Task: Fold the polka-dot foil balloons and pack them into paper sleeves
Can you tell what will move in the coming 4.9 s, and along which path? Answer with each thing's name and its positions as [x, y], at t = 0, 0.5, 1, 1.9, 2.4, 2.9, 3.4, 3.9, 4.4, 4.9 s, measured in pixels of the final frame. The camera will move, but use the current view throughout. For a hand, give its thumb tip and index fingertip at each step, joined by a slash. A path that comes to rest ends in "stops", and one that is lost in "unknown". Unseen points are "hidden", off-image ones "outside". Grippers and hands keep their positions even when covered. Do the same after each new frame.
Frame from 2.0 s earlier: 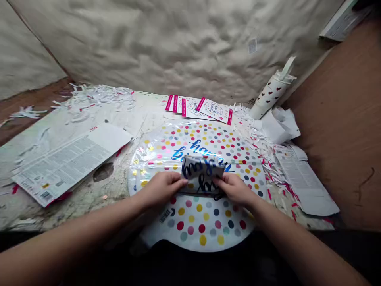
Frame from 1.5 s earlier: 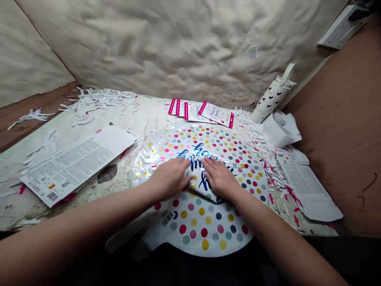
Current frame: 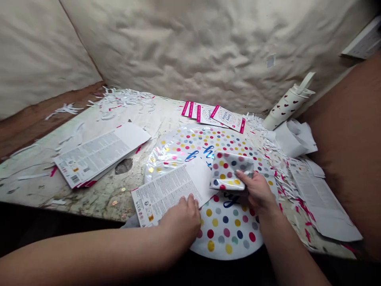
folded polka-dot foil balloon: [231, 172] [222, 173] [224, 179] [233, 158] [227, 159] hidden hidden hidden hidden hidden
white printed paper sleeve: [173, 191] [180, 210] [185, 207] [247, 154] [240, 151] [233, 189] [223, 204] [222, 205] [225, 172] [212, 176]
left hand: [189, 216]/[195, 205] [201, 181]/[203, 181] [206, 186]/[206, 186] [205, 173]/[201, 135] [213, 172]/[194, 127] [214, 172]/[215, 163] [211, 190]/[203, 210] [218, 194]/[213, 211] [214, 194]/[213, 191] [195, 210]/[202, 206]
right hand: [238, 172]/[239, 170] [229, 171]/[228, 171] [225, 164]/[227, 167] [246, 177]/[241, 161] [235, 174]/[241, 147] [252, 158]/[248, 154] [214, 188]/[209, 189] [218, 190]/[214, 194] [230, 196]/[223, 173] [220, 216]/[212, 212]

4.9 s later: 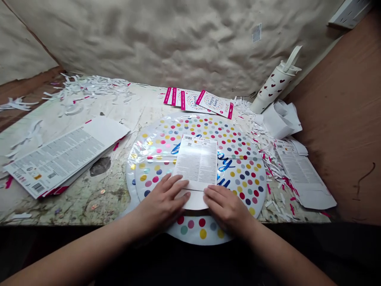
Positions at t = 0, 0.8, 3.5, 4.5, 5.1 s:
white printed paper sleeve: [196, 167] [197, 155] [209, 99] [208, 100] [196, 97]
bunch of pink-edged packed sleeves: [196, 102] [196, 102] [196, 102] [187, 96] [187, 96]
left hand: [183, 203]/[191, 198] [191, 185]/[198, 190] [188, 98]/[191, 101] unknown
right hand: [209, 205]/[201, 202] [202, 184]/[193, 173] [222, 106]/[227, 107] [222, 101]/[223, 103] [213, 97]/[215, 98]

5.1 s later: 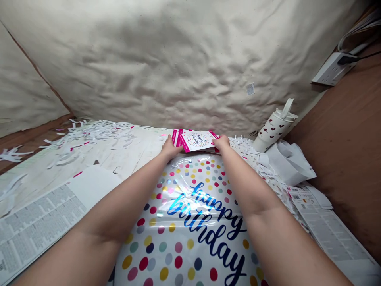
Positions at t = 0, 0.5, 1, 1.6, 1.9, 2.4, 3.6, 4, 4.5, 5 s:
white printed paper sleeve: [199, 141] [201, 144] [196, 137] [198, 160] [195, 154] hidden [201, 140] stops
bunch of pink-edged packed sleeves: [190, 141] [196, 144] [196, 140] [198, 154] [195, 153] hidden [201, 143] stops
polka-dot happy birthday foil balloon: [199, 218] [199, 218] [199, 218] [199, 218] [199, 218] [199, 218] [199, 218] [207, 222] [207, 220] [206, 228]
left hand: [182, 142]/[173, 136] [195, 157]/[187, 135] [185, 138]/[183, 138] [185, 162]/[177, 140] [185, 161]/[183, 155] [179, 160]/[177, 155] outside outside outside outside

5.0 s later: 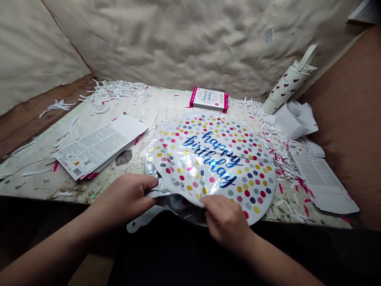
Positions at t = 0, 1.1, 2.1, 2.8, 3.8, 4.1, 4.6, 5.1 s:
polka-dot happy birthday foil balloon: [211, 161] [209, 142] [208, 136] [206, 138] [203, 135] [189, 134] [190, 134] [240, 105]
left hand: [154, 197]/[143, 206] [165, 138]/[164, 146] [188, 163]/[186, 144] [193, 164]/[193, 149] unknown
right hand: [213, 209]/[203, 199] [272, 155]/[266, 161] [253, 153]/[251, 144] [227, 154]/[223, 142] [220, 129]/[237, 106] [174, 159]/[158, 141] [172, 150]/[170, 147] [248, 131]/[248, 128]

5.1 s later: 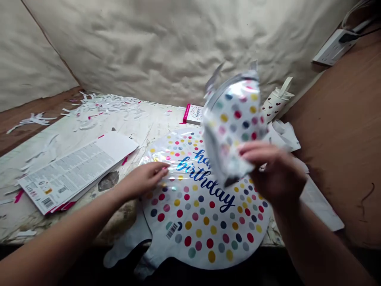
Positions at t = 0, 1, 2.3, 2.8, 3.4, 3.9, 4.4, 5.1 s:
polka-dot happy birthday foil balloon: [233, 127] [203, 190] [229, 173] [242, 176] [230, 199] [217, 203] [203, 210] [202, 203]
left hand: [169, 173]/[170, 168] [183, 140]/[180, 129] [176, 161]/[172, 157] [175, 162]/[165, 158] [179, 166]/[171, 162] [178, 165]/[174, 161] [214, 194]/[225, 188] [191, 187]/[200, 176]
right hand: [245, 161]/[245, 161] [223, 218]/[211, 215] unknown

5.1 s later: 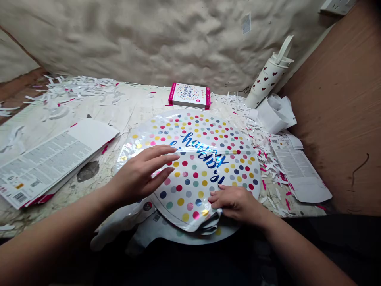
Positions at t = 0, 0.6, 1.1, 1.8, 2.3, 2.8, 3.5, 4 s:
polka-dot happy birthday foil balloon: [188, 187] [182, 183] [192, 160] [182, 180] [188, 179] [187, 181] [174, 169] [170, 168]
left hand: [170, 172]/[181, 159] [177, 227]/[196, 224] [193, 176]/[200, 171] [146, 142]/[159, 136] [207, 176]/[216, 158] [207, 176]/[214, 157] [188, 208]/[190, 183] [188, 211]/[185, 177]
right hand: [219, 211]/[210, 209] [219, 209]/[209, 209] [240, 123]/[235, 127] [211, 206]/[200, 207] [221, 233]/[211, 229] [219, 201]/[205, 203] [201, 153]/[206, 165] [203, 179]/[187, 168]

